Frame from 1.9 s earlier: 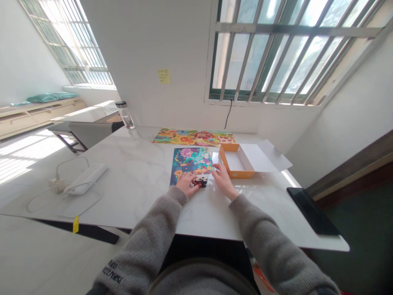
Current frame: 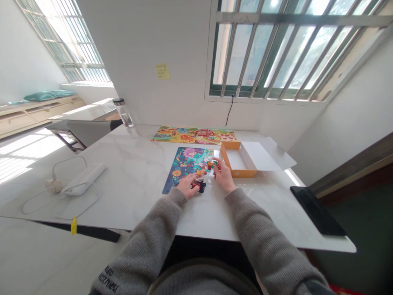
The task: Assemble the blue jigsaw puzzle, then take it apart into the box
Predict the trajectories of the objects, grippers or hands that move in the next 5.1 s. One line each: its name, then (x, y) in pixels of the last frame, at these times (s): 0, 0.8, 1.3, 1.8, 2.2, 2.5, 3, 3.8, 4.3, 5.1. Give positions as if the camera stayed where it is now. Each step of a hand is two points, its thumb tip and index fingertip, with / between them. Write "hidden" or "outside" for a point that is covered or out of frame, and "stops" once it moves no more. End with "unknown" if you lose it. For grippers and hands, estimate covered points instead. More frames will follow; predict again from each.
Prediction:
stack of puzzle pieces: (199, 186) (201, 184) (202, 185) (201, 185) (202, 184) (196, 177) (200, 180) stops
right hand: (213, 165)/(212, 161) (206, 184)/(209, 183) (204, 171)/(206, 174) (205, 170)/(206, 176) (208, 168)/(211, 173) (208, 176)/(208, 178) (205, 183)/(209, 184) (214, 174)/(209, 165) (204, 172)/(209, 164) (206, 179)/(207, 182)

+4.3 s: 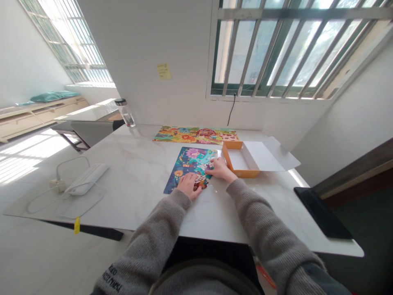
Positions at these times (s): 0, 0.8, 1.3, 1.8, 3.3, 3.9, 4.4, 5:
right hand: (206, 173)/(210, 164) (208, 179)/(208, 182) (215, 175)/(212, 174) (213, 180)/(213, 175) (211, 183)/(205, 178) (222, 186)/(221, 178) (209, 186)/(205, 187) (211, 164)/(208, 161)

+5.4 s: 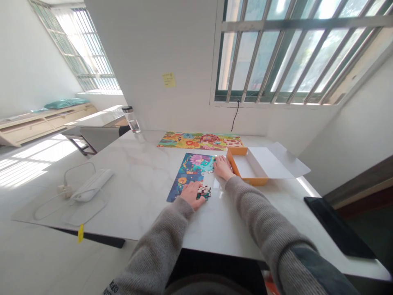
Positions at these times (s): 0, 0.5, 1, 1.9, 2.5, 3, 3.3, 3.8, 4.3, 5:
blue jigsaw puzzle: (193, 170) (187, 169) (185, 174) stops
stack of puzzle pieces: (204, 193) (187, 187) (198, 194) (200, 193) (199, 191) (200, 196) (198, 196) (198, 195) (198, 198) (199, 200)
left hand: (201, 198)/(203, 190) (186, 189)/(184, 185) (195, 200)/(198, 193) (199, 198)/(202, 191) (197, 193)/(197, 188) (194, 203)/(196, 194) (194, 199)/(195, 192) (194, 200)/(195, 190) (195, 205)/(198, 195) (195, 207)/(199, 197)
right hand: (215, 163)/(215, 160) (213, 176)/(219, 168) (215, 185)/(215, 181) (214, 184)/(215, 184) (208, 196)/(212, 198) (206, 201)/(205, 196) (210, 187)/(213, 184) (213, 189)/(214, 187) (217, 186)/(213, 187) (215, 191)/(210, 190)

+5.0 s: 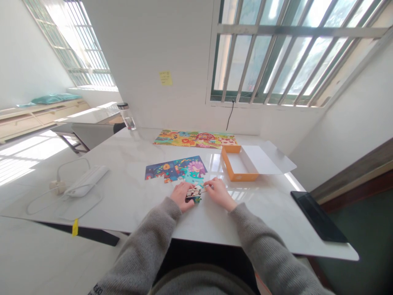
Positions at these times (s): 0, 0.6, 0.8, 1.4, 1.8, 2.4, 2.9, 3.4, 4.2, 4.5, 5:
blue jigsaw puzzle: (179, 170) (179, 170) (179, 170) (179, 170) (179, 170) (179, 170) (179, 170) (179, 170) (187, 173) (193, 176) (196, 171)
stack of puzzle pieces: (193, 195) (193, 197) (193, 198) (194, 198) (195, 197) (196, 193) (197, 192) (202, 193) (208, 188) (212, 185) (212, 184)
left hand: (190, 201)/(193, 192) (190, 203)/(194, 193) (190, 204)/(195, 195) (190, 205)/(195, 196) (190, 204)/(195, 195) (194, 199)/(196, 189) (193, 199)/(194, 188) (189, 193)/(191, 181) (173, 196)/(173, 187) (185, 208)/(189, 198) (186, 192)/(188, 193)
right hand: (209, 186)/(204, 185) (211, 180)/(208, 176) (214, 176)/(212, 173) (211, 175)/(210, 173) (202, 185)/(202, 178) (208, 180)/(210, 180) (203, 199)/(207, 198) (205, 199)/(201, 189) (209, 193)/(208, 184) (210, 190)/(211, 182) (210, 189)/(212, 181)

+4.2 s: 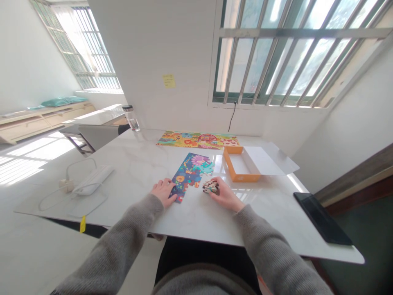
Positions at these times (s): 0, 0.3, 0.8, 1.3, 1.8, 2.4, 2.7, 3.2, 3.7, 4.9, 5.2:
blue jigsaw puzzle: (190, 173) (195, 176) (202, 169) stops
stack of puzzle pieces: (211, 188) (214, 185) (214, 184) (216, 184) (217, 181) (215, 184) (214, 186) (216, 185) stops
left hand: (176, 195)/(176, 187) (187, 207)/(191, 198) (189, 191)/(191, 192) (210, 187)/(204, 185) (199, 184)/(202, 186) (202, 188)/(208, 190) (205, 191)/(212, 192) (197, 206)/(200, 195) (198, 190)/(197, 190) (199, 193)/(200, 188) (195, 194)/(200, 190)
right hand: (211, 193)/(210, 184) (212, 190)/(214, 182) (212, 189)/(214, 181) (211, 188)/(213, 181) (214, 185)/(217, 178) (217, 190)/(215, 180) (216, 193)/(214, 179) (218, 190)/(216, 179) (217, 190)/(216, 179) (221, 192)/(218, 180) (221, 191)/(217, 180)

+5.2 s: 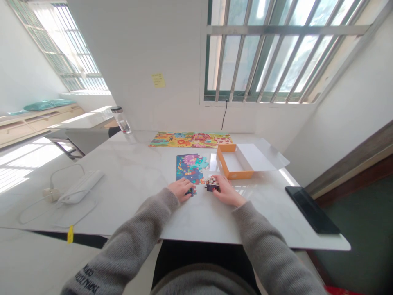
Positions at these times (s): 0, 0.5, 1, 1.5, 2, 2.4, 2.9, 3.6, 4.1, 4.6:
left hand: (189, 195)/(194, 190) (191, 190)/(194, 188) (193, 188)/(197, 184) (196, 181)/(203, 177) (201, 178)/(200, 172) (199, 176)/(197, 174) (206, 190)/(208, 189) (204, 187)/(203, 189) (184, 187)/(185, 184) (178, 193)/(181, 190)

